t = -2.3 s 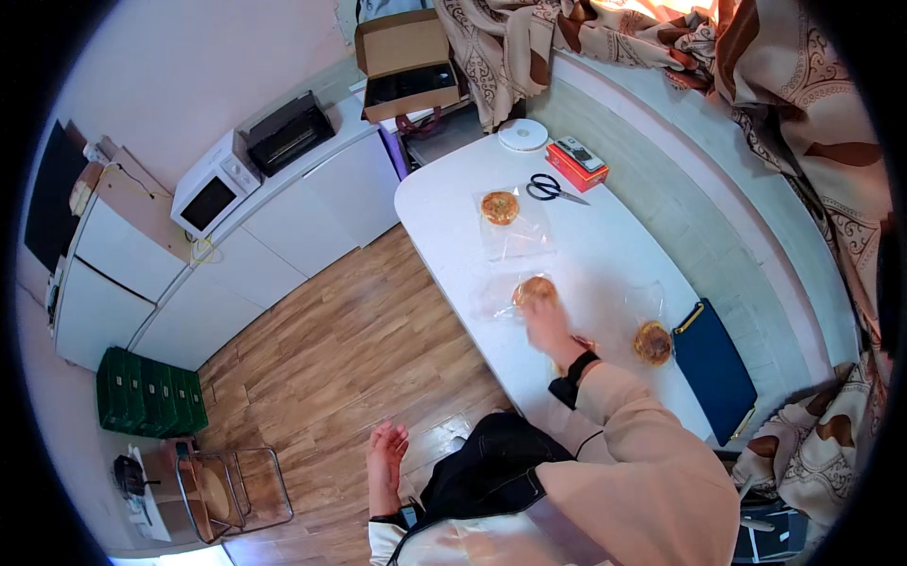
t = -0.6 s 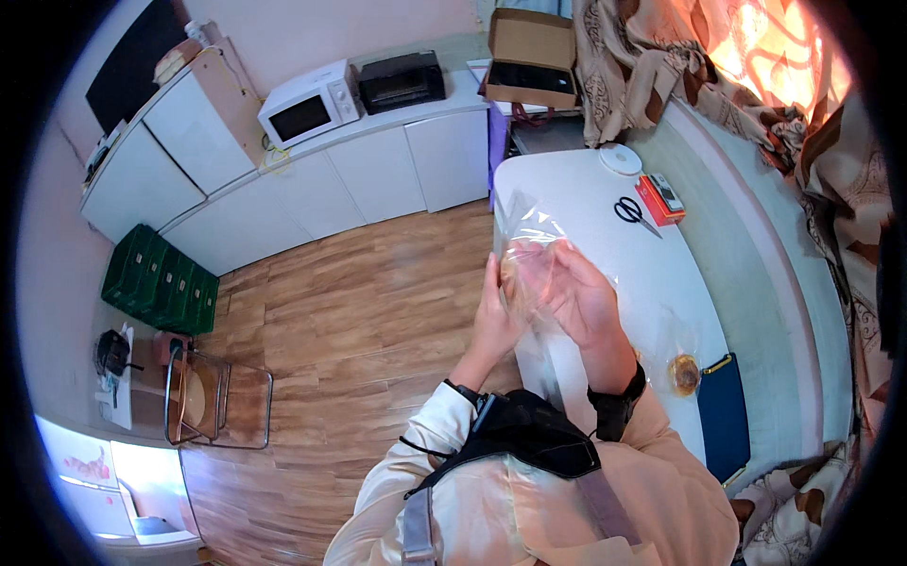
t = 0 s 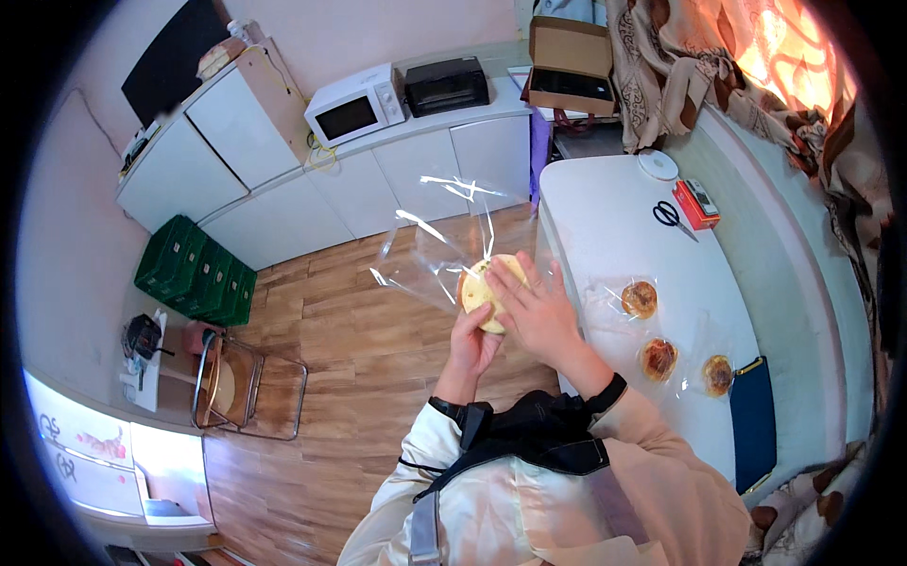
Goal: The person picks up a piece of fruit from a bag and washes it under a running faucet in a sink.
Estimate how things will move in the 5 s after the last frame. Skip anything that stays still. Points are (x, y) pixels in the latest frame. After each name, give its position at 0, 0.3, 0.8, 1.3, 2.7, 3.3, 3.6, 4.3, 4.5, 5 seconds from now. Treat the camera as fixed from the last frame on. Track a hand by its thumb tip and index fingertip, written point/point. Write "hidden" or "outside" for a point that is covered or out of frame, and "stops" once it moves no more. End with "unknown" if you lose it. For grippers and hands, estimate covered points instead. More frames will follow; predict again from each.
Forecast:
round pastry in a clear plastic bag: (490, 291) (506, 296) (516, 308) (529, 285) (642, 251) (647, 266) (642, 269) hidden hidden hidden
left hand: (486, 306)/(488, 278) (502, 311)/(501, 281) (505, 314)/(510, 295) (507, 294)/(519, 274) (447, 338)/(455, 327) (378, 469)/(383, 465) (388, 520)/(394, 519) (354, 524)/(358, 520) (288, 508)/(291, 505) (268, 518)/(273, 514)
right hand: (499, 319)/(497, 274) (504, 335)/(507, 284) (510, 351)/(516, 299) (539, 321)/(535, 290) (649, 275)/(650, 257) (637, 253)/(640, 250) (539, 256)/(538, 249) (276, 333)/(282, 338) (224, 351)/(229, 356) (212, 376)/(212, 375)

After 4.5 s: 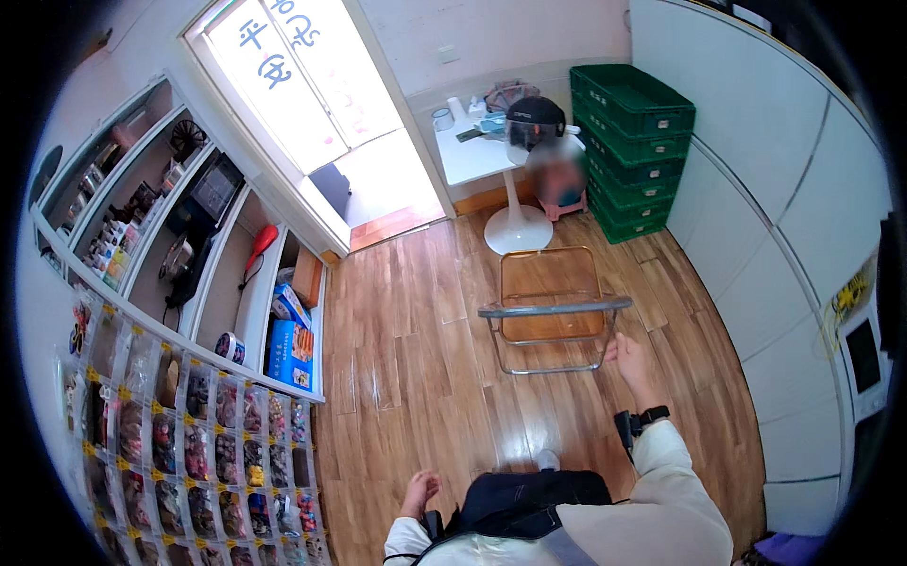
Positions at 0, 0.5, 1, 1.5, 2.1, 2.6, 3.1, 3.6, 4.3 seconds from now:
blue lunch box lid: (492, 126) (492, 126) (492, 126) (492, 126) (492, 126) (494, 120) (393, 267) (370, 277) (440, 125)
white plastic spork: hidden (495, 120) (495, 120) (495, 120) (465, 117) (483, 125) hidden hidden (450, 131)
left hand: (428, 473)/(433, 471) (396, 417)/(404, 418) (389, 304)/(395, 305) (360, 269)/(363, 272) (407, 179)/(411, 182) (415, 156)/(420, 158) (439, 160)/(442, 164) (447, 150)/(451, 158) (437, 124)/(446, 135)
right hand: (619, 338)/(611, 344) (567, 312)/(568, 311) (553, 194)/(550, 193) (475, 128)/(483, 119) (465, 125)/(468, 120) (485, 131)/(487, 128) (414, 272)/(420, 280) (384, 294)/(385, 303) (432, 139)/(433, 136)

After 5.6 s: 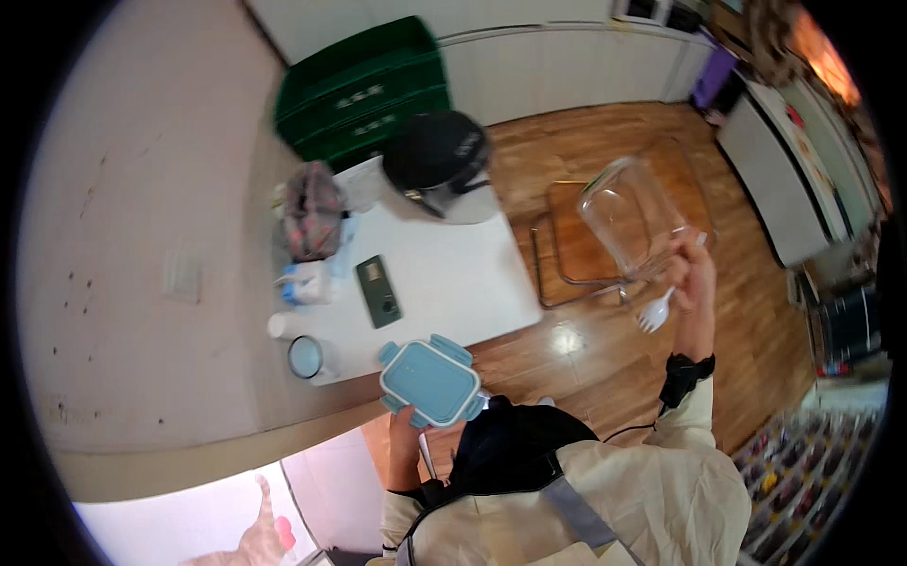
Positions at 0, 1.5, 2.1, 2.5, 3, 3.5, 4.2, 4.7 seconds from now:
blue lunch box lid: (429, 382) (547, 379) (546, 361) (428, 422) (381, 398) (370, 332) (420, 272) (438, 291)
clear glass food container: (631, 215) hidden (680, 360) (597, 263) (450, 295) (442, 289) (424, 288) (442, 302)
white plastic spork: (663, 300) hidden hidden (619, 296) (478, 328) (504, 302) hidden hidden
left hand: (413, 409)/(418, 399) (510, 388)/(510, 376) (506, 371)/(507, 358) (414, 445)/(417, 434) (379, 424)/(382, 409) (370, 358)/(365, 344) (379, 287)/(367, 278) (416, 291)/(404, 284)
right hand: (681, 244)/(679, 243) (626, 467)/(617, 472) (696, 366)/(693, 371) (613, 302)/(611, 294) (476, 325)/(478, 322) (471, 329)/(471, 316) (461, 284)/(463, 281) (479, 293)/(495, 286)

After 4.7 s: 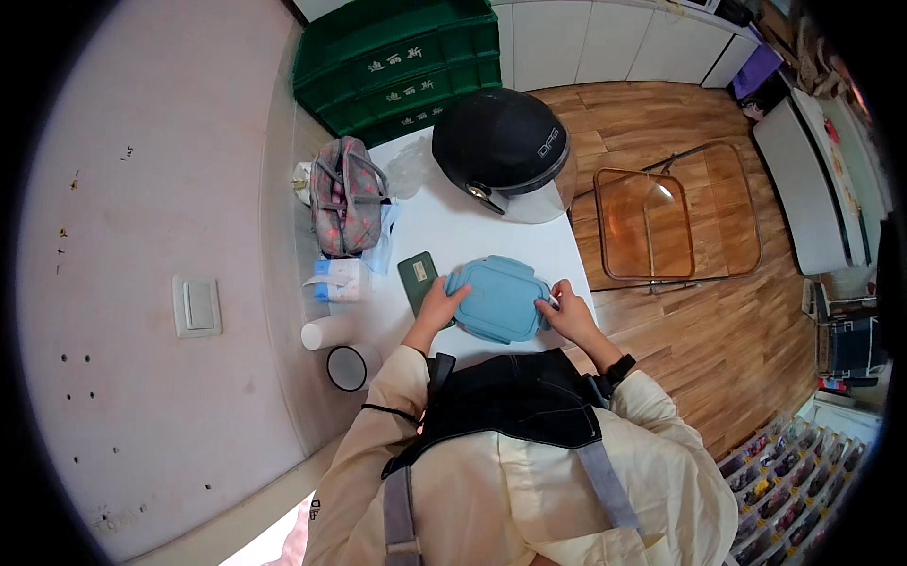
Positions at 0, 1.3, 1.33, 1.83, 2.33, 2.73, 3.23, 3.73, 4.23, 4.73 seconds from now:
blue lunch box lid: (499, 299) (509, 298) (509, 299) (507, 299) (505, 300) (505, 299) (504, 301) (509, 302) (509, 309) (564, 294)
white plastic spork: hidden (565, 299) (564, 302) hidden hidden hidden (607, 305) (562, 267) hidden hidden
gray and pink patterned lunch bag: (347, 197) (347, 197) (347, 197) (347, 197) (347, 197) (347, 197) (347, 197) (347, 197) (356, 189) (358, 224)
left hand: (467, 288)/(451, 276) (498, 317)/(465, 265) (497, 317)/(464, 267) (488, 313)/(464, 269) (471, 295)/(464, 274) (474, 301)/(461, 272) (489, 323)/(469, 276) (491, 337)/(505, 294) (343, 202)/(310, 197) (303, 228)/(305, 222)
right hand: (540, 301)/(556, 294) (551, 297)/(571, 297) (548, 300)/(567, 303) (543, 295)/(553, 305) (540, 298)/(552, 301) (539, 305)/(563, 312) (538, 286)/(551, 288) (503, 279)/(511, 269) (521, 299)/(535, 283) (580, 289)/(588, 285)

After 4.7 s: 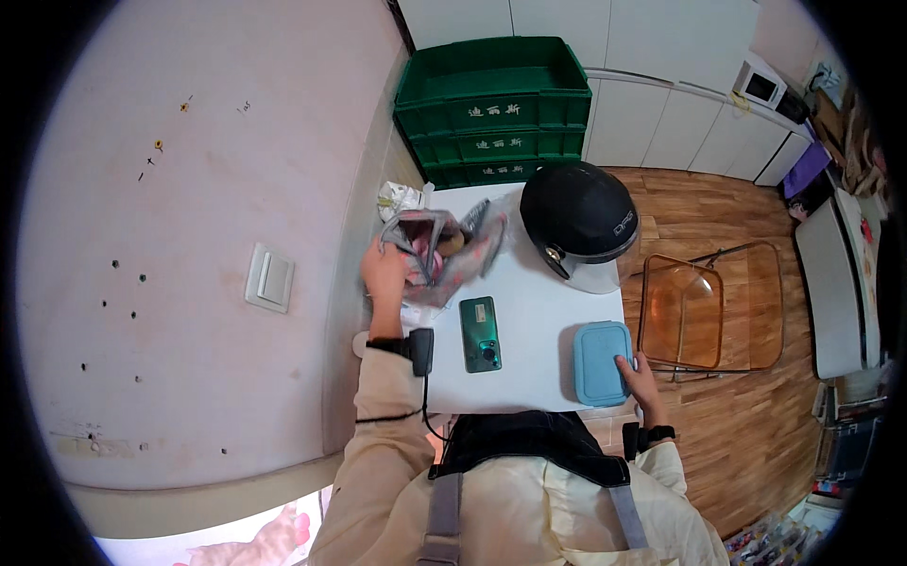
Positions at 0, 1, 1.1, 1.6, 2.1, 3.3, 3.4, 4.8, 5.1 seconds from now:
blue lunch box lid: (602, 362) (604, 367) (613, 370) (675, 375) (665, 370) (526, 361) (523, 353) (504, 342) (504, 342)
gray and pink patterned lunch bag: (439, 255) (523, 351) stops
round yellow fruit: (451, 245) hidden hidden (555, 333) (544, 336) (445, 314) (445, 319) (425, 383) (401, 396)
left hand: (390, 243)/(391, 238) (486, 359)/(493, 347) (515, 377)/(527, 369) (556, 342)/(556, 323) (553, 334)/(547, 327) (419, 315)/(458, 300) (420, 319)/(460, 304) (386, 377)/(432, 360) (363, 392)/(410, 372)
right hand: (618, 360)/(625, 358) (612, 369)/(622, 365) (624, 371)/(633, 367) (688, 386)/(679, 376) (679, 380)/(670, 366) (552, 344)/(559, 367) (551, 341)/(558, 364) (508, 229)/(513, 234) (520, 224)/(526, 223)

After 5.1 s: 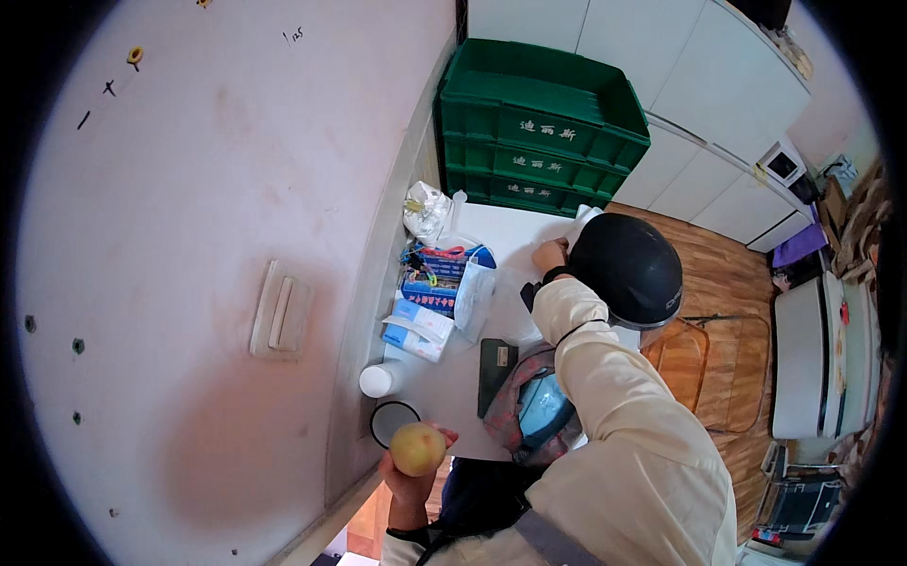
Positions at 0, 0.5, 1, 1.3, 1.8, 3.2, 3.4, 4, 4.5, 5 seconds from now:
white plastic spork: hidden hidden (560, 480) (580, 439) (591, 407) (574, 368) hidden hidden hidden hidden
round yellow fruit: (418, 449) (415, 435) (503, 400) (504, 388) (509, 392) (508, 393) (506, 393) (502, 393) (497, 399) (459, 425)
long white cutlery case: hidden (517, 230) (579, 406) (548, 393) (567, 406) (567, 406) (563, 408) (555, 409) stops
left hand: (380, 448)/(433, 425) (376, 432)/(428, 412) (475, 383)/(522, 385) (480, 373)/(518, 373) (482, 378)/(520, 377) (482, 382)/(513, 370) (482, 382)/(511, 368) (476, 382)/(510, 373) (468, 387)/(505, 379) (425, 416)/(469, 406)
right hand: (541, 255)/(545, 254) (522, 274)/(524, 267) (557, 467)/(563, 460) (526, 452)/(535, 440) (604, 422)/(602, 413) (580, 395)/(577, 393) (570, 389)/(569, 387) (569, 391)/(568, 388) (563, 401)/(562, 398) (533, 239)/(551, 221)

